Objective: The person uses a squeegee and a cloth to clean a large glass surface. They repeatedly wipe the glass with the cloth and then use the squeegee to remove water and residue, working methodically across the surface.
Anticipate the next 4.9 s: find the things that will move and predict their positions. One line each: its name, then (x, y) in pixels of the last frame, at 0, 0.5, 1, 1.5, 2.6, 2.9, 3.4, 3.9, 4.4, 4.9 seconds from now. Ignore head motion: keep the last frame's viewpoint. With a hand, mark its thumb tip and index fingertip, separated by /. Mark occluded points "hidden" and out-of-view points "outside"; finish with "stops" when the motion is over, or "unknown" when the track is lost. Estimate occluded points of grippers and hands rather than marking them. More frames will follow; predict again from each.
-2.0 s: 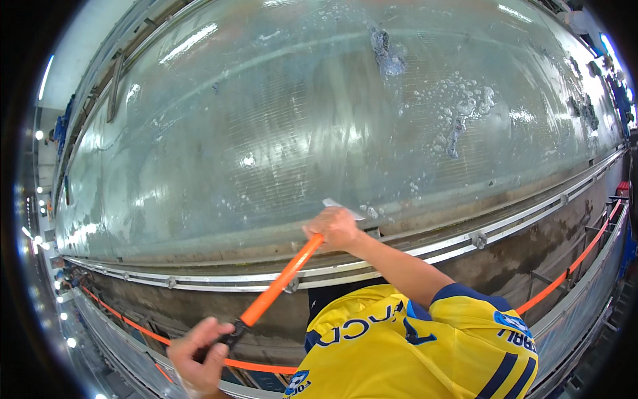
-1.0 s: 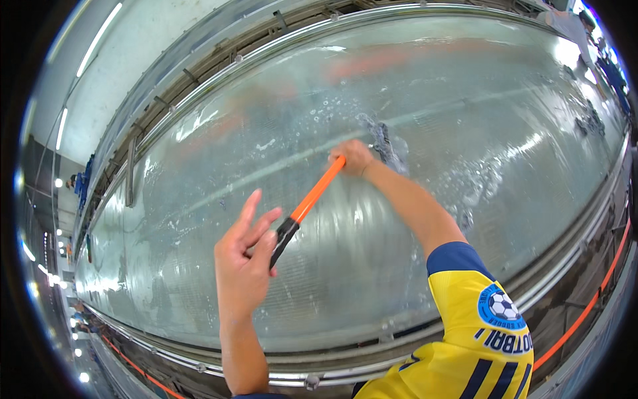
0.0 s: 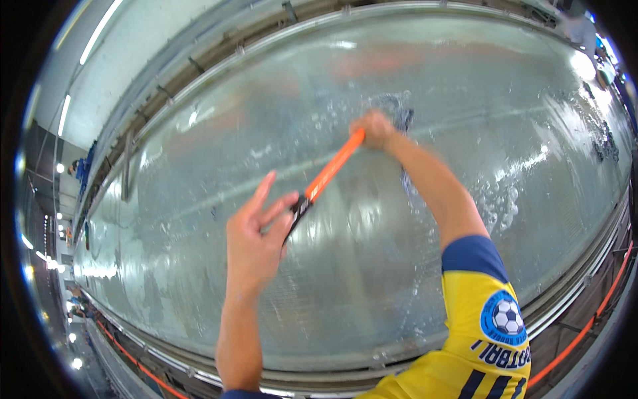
orange-handled squeegee scraper: (332, 170) (345, 324) (373, 182) (330, 364) (237, 383) (265, 377) (540, 248) (369, 380) (346, 347) (552, 137)
left hand: (281, 222)/(267, 176) (273, 394)/(264, 363) (322, 256)/(310, 198) outside/(257, 391) outside (202, 398)/outside (551, 276)/(535, 281) outside outside (564, 105)/(555, 112)
right hand: (351, 144)/(352, 143) (372, 260)/(384, 264) (370, 151)/(375, 153) (357, 297)/(374, 302) (264, 359)/(271, 358) (299, 353)/(300, 348) (534, 223)/(535, 221) (383, 347)/(382, 344) (363, 317)/(366, 312) (542, 153)/(538, 144)

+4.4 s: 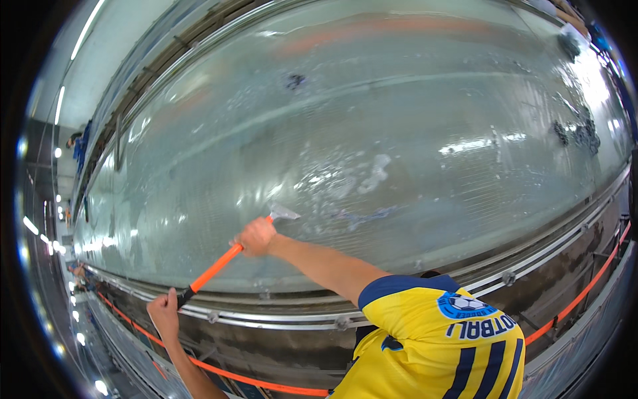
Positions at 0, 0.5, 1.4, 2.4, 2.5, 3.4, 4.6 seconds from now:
orange-handled squeegee scraper: (221, 263) (525, 102) (232, 270) (498, 134) (433, 171) (570, 213) (495, 173)
left hand: (172, 288)/(173, 308) (439, 66)/(412, 74) (193, 314)/(194, 332) (425, 131)/(403, 136) (324, 194)/(314, 198) (538, 235)/(528, 227) (375, 321)/(373, 316)
right hand: (240, 246)/(247, 245) (460, 125)/(456, 116) (249, 259)/(247, 257) (463, 150)/(463, 142) (404, 180)/(402, 175) (534, 197)/(537, 197) (532, 185)/(530, 169)

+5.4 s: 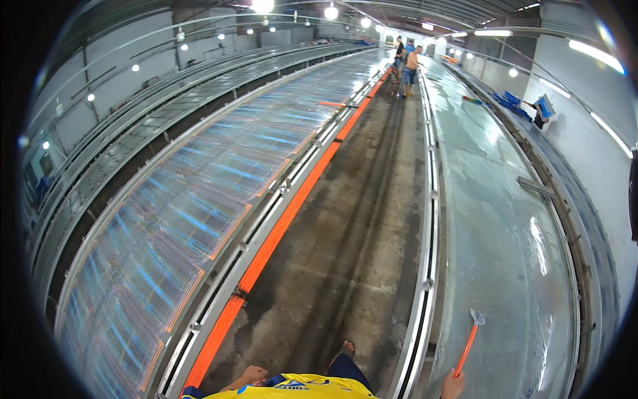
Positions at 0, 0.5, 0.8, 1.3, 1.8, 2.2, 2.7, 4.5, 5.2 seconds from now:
orange-handled squeegee scraper: (467, 351) (442, 217) (295, 197) (185, 265) (177, 278) (182, 272) (137, 199) (137, 199) hidden
left hand: (267, 373)/(267, 376) (290, 283)/(292, 284) (277, 234)/(276, 227) (199, 266)/(190, 265) (193, 272)/(189, 273) (199, 275)/(195, 280) (187, 192)/(187, 195) outside unknown
right hand: (453, 372)/(459, 372) (428, 236)/(432, 240) (283, 206)/(283, 211) (246, 206)/(249, 196) (240, 201)/(242, 190) (245, 198)/(247, 186) (244, 197)/(246, 185) (226, 357)/(229, 355) unknown

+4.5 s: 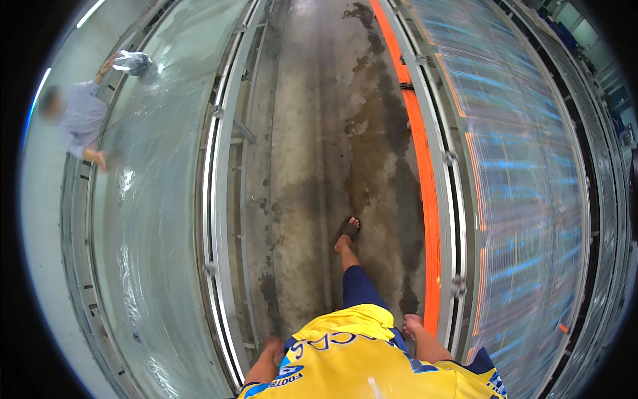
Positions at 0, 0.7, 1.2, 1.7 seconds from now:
left hand: (283, 340)/(279, 338) (288, 97)/(287, 103) (287, 44)/(285, 49) (291, 20)/(291, 24)
right hand: (405, 314)/(403, 315) (370, 70)/(370, 72) (376, 59)/(374, 63) outside

